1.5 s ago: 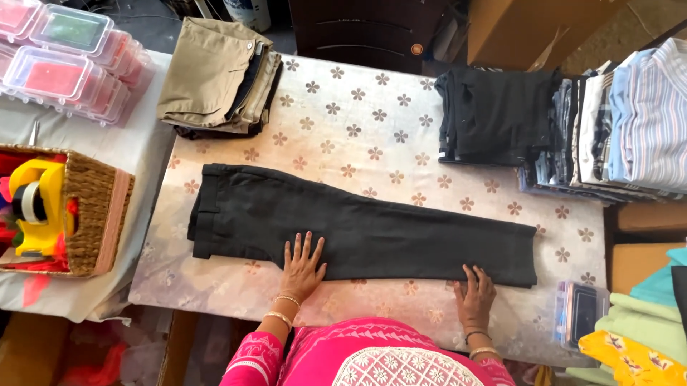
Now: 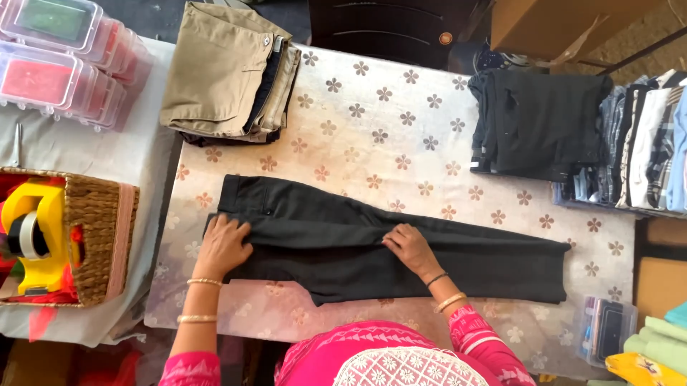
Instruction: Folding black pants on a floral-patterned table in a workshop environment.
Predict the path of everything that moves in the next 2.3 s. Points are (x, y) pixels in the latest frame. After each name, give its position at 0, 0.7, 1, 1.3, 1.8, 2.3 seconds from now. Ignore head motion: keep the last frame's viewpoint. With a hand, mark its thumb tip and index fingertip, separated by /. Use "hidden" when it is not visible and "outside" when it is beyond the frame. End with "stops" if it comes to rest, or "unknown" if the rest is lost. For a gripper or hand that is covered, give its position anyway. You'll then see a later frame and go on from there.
left hand: (247, 237)/(246, 227) (240, 210)/(231, 200) (234, 200)/(219, 191) (240, 208)/(225, 185) (338, 222)/(328, 198) (350, 232)/(338, 202)
right hand: (386, 244)/(386, 237) (393, 220)/(399, 212) (396, 219)/(401, 211) (429, 230)/(435, 219) (408, 242)/(407, 225) (517, 244)/(544, 231)

